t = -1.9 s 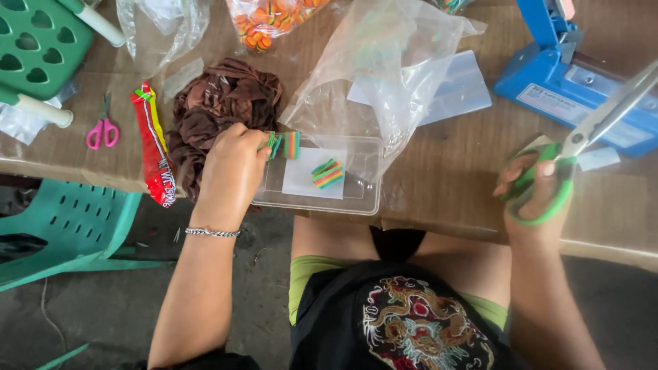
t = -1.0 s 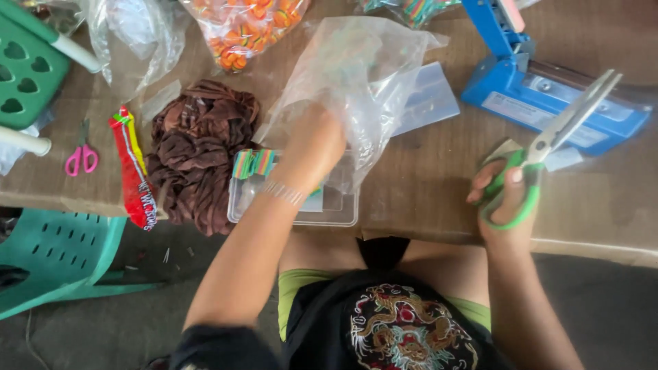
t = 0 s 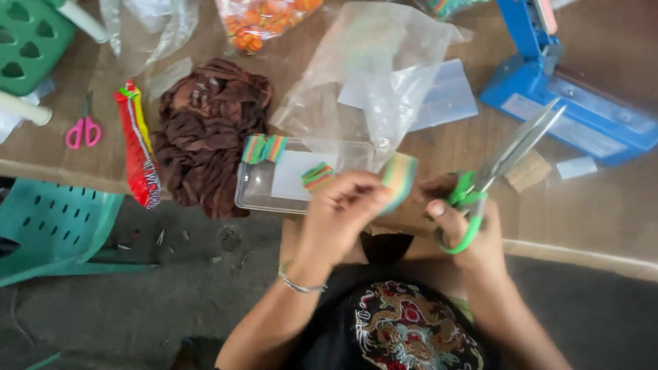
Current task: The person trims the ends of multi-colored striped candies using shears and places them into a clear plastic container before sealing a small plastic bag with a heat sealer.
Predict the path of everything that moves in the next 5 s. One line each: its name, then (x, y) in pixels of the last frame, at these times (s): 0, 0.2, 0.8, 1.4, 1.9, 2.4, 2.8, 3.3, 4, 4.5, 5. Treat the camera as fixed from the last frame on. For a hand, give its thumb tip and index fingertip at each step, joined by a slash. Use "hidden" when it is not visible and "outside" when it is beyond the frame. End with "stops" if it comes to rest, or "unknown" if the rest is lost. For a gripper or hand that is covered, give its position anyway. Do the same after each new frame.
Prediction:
green-handled shears: (479, 187) (484, 184) (485, 159) (527, 158) (514, 157) (510, 159) (512, 159) (509, 175) (502, 183) (517, 180) (519, 172)
rainbow candy strip: (398, 182) (414, 182) (433, 179) (458, 166) (453, 175) (448, 176) (449, 172) (433, 193) (430, 195) (430, 189) (435, 196)
rainbow candy strip: hidden hidden hidden hidden hidden hidden (356, 117) (431, 197) (427, 198) (427, 192) (435, 201)
left hand: (387, 196)/(382, 182) (403, 204)/(396, 192) (404, 199)/(404, 190) (347, 113)/(338, 102) (358, 92)/(359, 65) (368, 76)/(368, 61) (357, 118)/(350, 120) (430, 198)/(428, 183) (428, 191)/(430, 177) (434, 213)/(427, 169) (407, 214)/(397, 199)
right hand: (425, 200)/(428, 184) (429, 181)/(435, 175) (432, 183)/(438, 171) (462, 170)/(479, 163) (464, 173)/(466, 175) (457, 176)/(467, 169) (452, 170)/(462, 165) (437, 184)/(450, 173) (433, 191)/(443, 181) (440, 184)/(452, 174) (462, 189)/(451, 188)

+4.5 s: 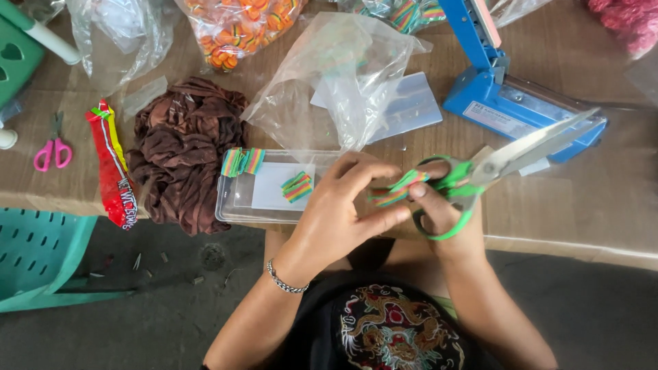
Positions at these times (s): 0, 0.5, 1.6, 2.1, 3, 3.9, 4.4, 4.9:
green-handled shears: (477, 175) (470, 170) (408, 201) (410, 213) (358, 272) (438, 166) (426, 168) (423, 174)
rainbow candy strip: (401, 188) (407, 194) (402, 261) (339, 207) (354, 211) (291, 182) hidden hidden
rainbow candy strip: (399, 191) (407, 199) (403, 263) (340, 208) (355, 213) (292, 183) hidden hidden
left hand: (405, 209)/(396, 169) (381, 212)/(371, 199) (392, 243)/(411, 240) (325, 208)/(332, 188) (340, 218)/(343, 207) (297, 191)/(290, 189) (302, 211)/(291, 198) (297, 193)/(288, 166)
right hand: (411, 183)/(421, 174) (430, 186)/(421, 187) (404, 252)/(400, 247) (408, 244)/(385, 248) (394, 293)/(388, 313) (438, 176)/(465, 179) (443, 181)/(460, 178) (437, 189)/(452, 181)

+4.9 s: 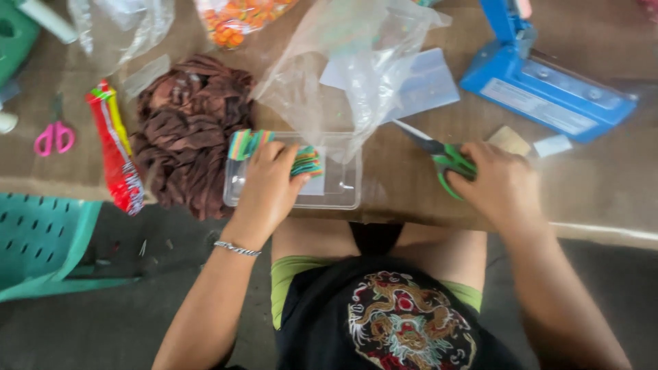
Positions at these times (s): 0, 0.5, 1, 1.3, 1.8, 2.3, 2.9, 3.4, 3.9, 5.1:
stack of striped candy pieces: (305, 161) (304, 172) (297, 174) (300, 175) (296, 174) (287, 177) (427, 113) (385, 134) (418, 151) (383, 154)
small clear plastic bag: hidden hidden hidden (409, 91) (410, 87) (451, 96) (440, 127) (423, 132) (420, 138) (397, 138)
left hand: (307, 176)/(298, 149) (309, 186)/(302, 163) (303, 184)/(285, 169) (307, 186)/(292, 172) (304, 186)/(288, 171) (298, 190)/(276, 173) (420, 136)/(423, 110) (377, 147)/(381, 128) (412, 178)/(400, 140) (383, 166)/(382, 140)
right hand: (452, 172)/(468, 164) (455, 157)/(468, 142) (435, 104)/(438, 85) (421, 89)/(422, 74) (430, 72)/(432, 66) (470, 89)/(479, 84) (451, 122)/(447, 125) (442, 133)/(445, 128) (426, 122)/(432, 138) (413, 128)/(409, 150)

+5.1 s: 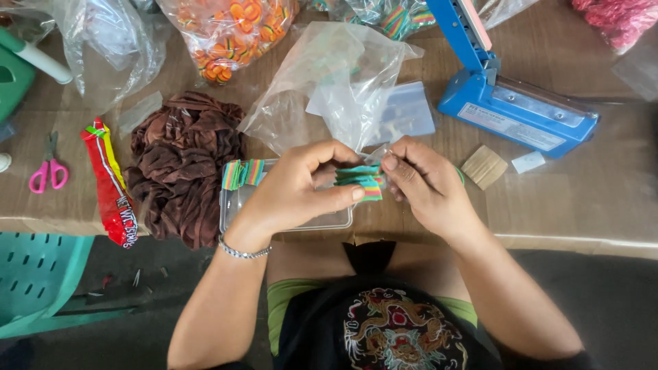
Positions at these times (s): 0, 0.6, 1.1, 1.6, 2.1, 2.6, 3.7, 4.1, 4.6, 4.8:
stack of striped candy pieces: (361, 183) (366, 170) (382, 175) (371, 196) (357, 220) (377, 206) hidden hidden hidden hidden
small clear plastic bag: (376, 164) (371, 182) (387, 181) (421, 142) (359, 195) (380, 182) hidden hidden hidden hidden
left hand: (363, 192)/(362, 168) (364, 182)/(364, 153) (386, 185)/(379, 174) (391, 170)/(362, 170) (385, 146)/(374, 155) (368, 174)/(357, 106) (233, 183)/(223, 168) (268, 191)/(243, 186) (271, 183)/(236, 173) (267, 178)/(236, 171)
right hand: (390, 156)/(388, 176) (381, 169)/(385, 190) (399, 154)/(396, 176) (464, 135)/(462, 136) (378, 226)/(358, 176) (380, 210)/(382, 197) unknown

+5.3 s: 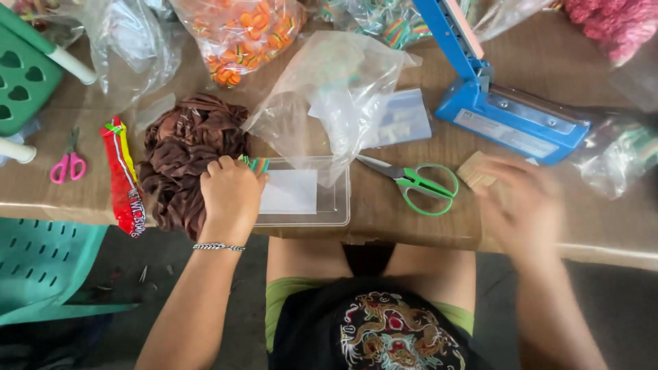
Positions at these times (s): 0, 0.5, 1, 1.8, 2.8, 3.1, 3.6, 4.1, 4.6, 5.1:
stack of striped candy pieces: (255, 163) (255, 163) (255, 163) (255, 163) (249, 172) (256, 168) (258, 165) (333, 187) (351, 180) (360, 191)
small clear plastic bag: hidden (394, 117) (410, 116) (405, 177) (389, 184) (391, 182) (387, 185) (359, 189) stops
left hand: (267, 176)/(234, 173) (244, 170)/(235, 174) (257, 187)/(234, 171) (427, 224)/(399, 203) (265, 180)/(235, 167) (261, 178)/(233, 183) (266, 169)/(239, 180) (333, 206)/(337, 186) (362, 195)/(353, 179) (351, 210)/(348, 184)
right hand: (484, 186)/(483, 168) (416, 142)/(418, 140) (428, 115)/(429, 112) (424, 183)/(435, 186) (405, 182)/(400, 176) (408, 181)/(404, 174) (396, 181)/(394, 176) (360, 160)/(359, 155) (372, 168)/(365, 161) (365, 172)/(361, 165)

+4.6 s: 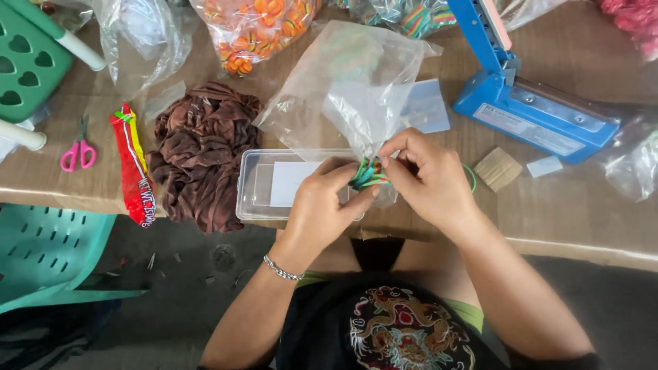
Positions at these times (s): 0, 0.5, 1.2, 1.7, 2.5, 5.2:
stack of striped candy pieces: (368, 174) (376, 186) (360, 176) (384, 177) (411, 166) hidden
small clear plastic bag: (380, 183) (376, 184) (367, 182) (381, 188) (412, 151) (652, 122)
left hand: (381, 191)/(371, 173) (368, 206)/(365, 178) (362, 196)/(346, 178) (377, 156)/(363, 153) (426, 140)/(417, 147) (391, 223)/(394, 218)
right hand: (391, 162)/(384, 155) (384, 166)/(380, 159) (375, 172)/(372, 162) (396, 142)/(388, 134) (528, 127)/(504, 71) outside

